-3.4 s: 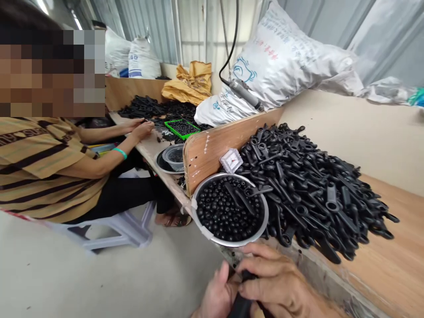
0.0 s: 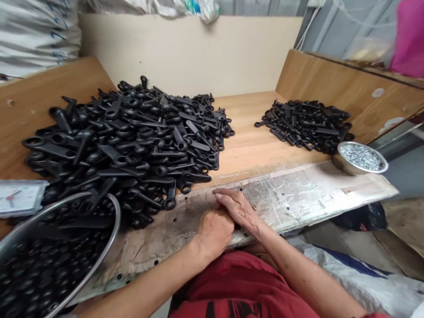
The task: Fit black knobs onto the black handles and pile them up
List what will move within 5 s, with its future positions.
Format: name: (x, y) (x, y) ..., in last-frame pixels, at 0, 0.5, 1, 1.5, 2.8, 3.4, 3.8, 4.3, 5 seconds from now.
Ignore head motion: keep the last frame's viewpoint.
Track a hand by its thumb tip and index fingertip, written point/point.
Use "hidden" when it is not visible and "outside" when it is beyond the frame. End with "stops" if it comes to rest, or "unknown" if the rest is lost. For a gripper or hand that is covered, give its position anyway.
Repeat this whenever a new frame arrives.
black plastic crank handle: (213, 227) (217, 229) (246, 198) hidden hidden hidden hidden hidden hidden
small black round knob: (224, 231) (229, 234) (262, 198) hidden hidden hidden hidden hidden hidden
black plastic crank handle: (198, 178) (198, 178) (198, 178) (198, 178) (188, 196) outside outside outside (127, 315)
left hand: (225, 225)/(231, 222) (212, 239)/(220, 239) (203, 237)/(192, 216) (195, 236)/(183, 222) (107, 296)/(158, 266) outside/(122, 302) outside outside/(132, 310) (124, 307)/(156, 289)
right hand: (219, 195)/(211, 199) (237, 235)/(223, 220) (258, 207)/(251, 193) (307, 127)/(312, 119) (197, 193)/(193, 190) (62, 279)/(45, 295) outside (42, 278)/(66, 268) (89, 245)/(98, 251)

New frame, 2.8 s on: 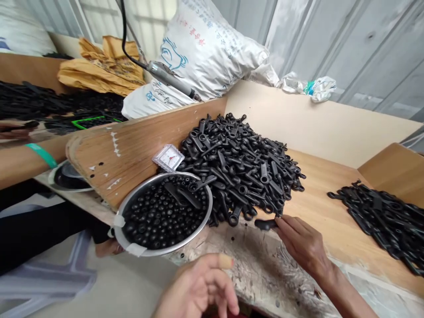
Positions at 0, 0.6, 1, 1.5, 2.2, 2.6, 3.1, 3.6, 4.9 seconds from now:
black plastic crank handle: (267, 224) (172, 302) (151, 315) (162, 304) (196, 297) (184, 295) (233, 253) (290, 261) (292, 264)
small black round knob: hidden hidden hidden hidden hidden hidden (256, 246) (306, 270) (301, 270)
left hand: (211, 267)/(230, 271) (180, 305)/(200, 280) outside/(182, 296) (168, 296)/(186, 293) (202, 286)/(215, 292) (192, 283)/(204, 288) (243, 260)/(245, 262) (290, 266)/(294, 269) (273, 268)/(280, 248)
right hand: (278, 228)/(272, 223) (197, 230)/(181, 233) (137, 232)/(121, 233) (164, 216)/(172, 219) (193, 214)/(192, 221) (190, 211)/(193, 219) (256, 253)/(252, 243) (305, 274)/(296, 268) (306, 264)/(294, 259)

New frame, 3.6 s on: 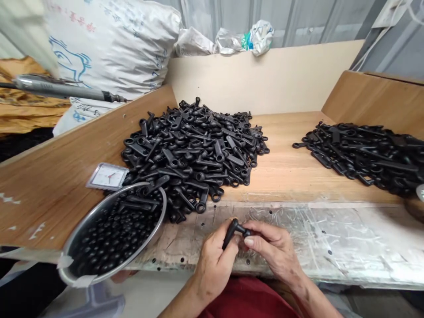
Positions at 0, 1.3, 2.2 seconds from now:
black plastic crank handle: (230, 233) (244, 231) hidden
left hand: (237, 236)/(243, 235) (236, 239)/(242, 219) unknown
right hand: (245, 239)/(239, 236) (252, 228)/(247, 226) (244, 216)/(238, 218)

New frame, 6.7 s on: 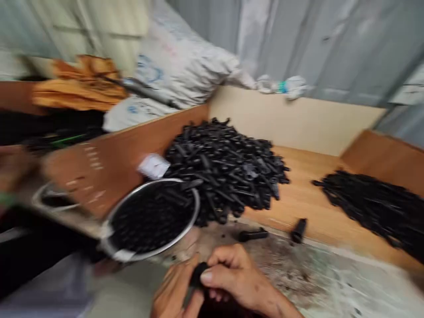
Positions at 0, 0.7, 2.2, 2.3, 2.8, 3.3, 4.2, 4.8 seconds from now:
black plastic crank handle: (196, 281) (148, 314) (231, 244) (233, 252) (251, 271) (243, 257) (257, 264) (269, 271)
small black round knob: hidden hidden (295, 255) (297, 258) (278, 259) (260, 257) (270, 264) hidden
left hand: (188, 292)/(192, 265) (161, 314)/(168, 299) (234, 253)/(231, 254) (242, 258)/(237, 250) (262, 264)/(257, 248) (248, 261)/(244, 240) (260, 271)/(260, 245) (265, 275)/(268, 283)
right hand: (196, 279)/(206, 288) (163, 226)/(163, 228) (295, 257)/(290, 251) (296, 261)/(292, 255) (277, 264)/(269, 255) (263, 259)/(257, 253) (272, 261)/(262, 263) (261, 231)/(256, 214)

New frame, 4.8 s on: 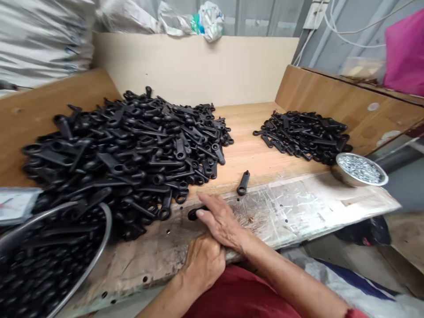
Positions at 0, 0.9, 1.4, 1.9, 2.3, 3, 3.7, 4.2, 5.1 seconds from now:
black plastic crank handle: (211, 248) (230, 245) hidden hidden hidden hidden hidden hidden hidden
black plastic crank handle: (244, 183) (244, 183) (244, 183) (243, 183) (223, 189) outside outside (113, 291) (204, 233)
small black round knob: hidden hidden hidden hidden hidden hidden outside (123, 291) (223, 221)
left hand: (218, 244)/(225, 247) (219, 256)/(216, 227) (193, 247)/(191, 227) (192, 247)/(192, 233) (161, 268)/(174, 262) outside outside (119, 281)/(148, 244) (210, 229)/(217, 222)
right hand: (199, 212)/(193, 195) (241, 239)/(236, 244) unknown

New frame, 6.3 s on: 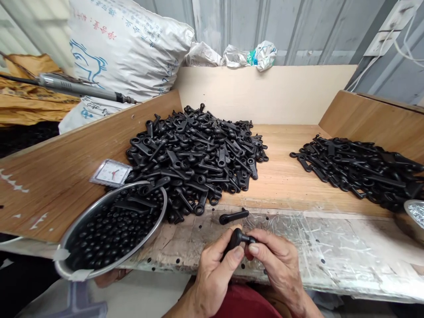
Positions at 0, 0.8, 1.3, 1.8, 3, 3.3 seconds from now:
black plastic crank handle: (233, 243) (236, 255) (244, 246) hidden hidden hidden
small black round knob: (252, 241) (252, 252) hidden hidden hidden hidden
left hand: (241, 247)/(248, 237) (240, 262)/(247, 237) (233, 253)/(241, 239) (235, 252)/(242, 253) (236, 221)/(237, 216) (230, 221)/(228, 223)
right hand: (249, 247)/(243, 243) (252, 253)/(244, 254) (248, 219)/(241, 212) (234, 220)/(226, 206) (344, 178)/(340, 174) (288, 226)/(282, 223)

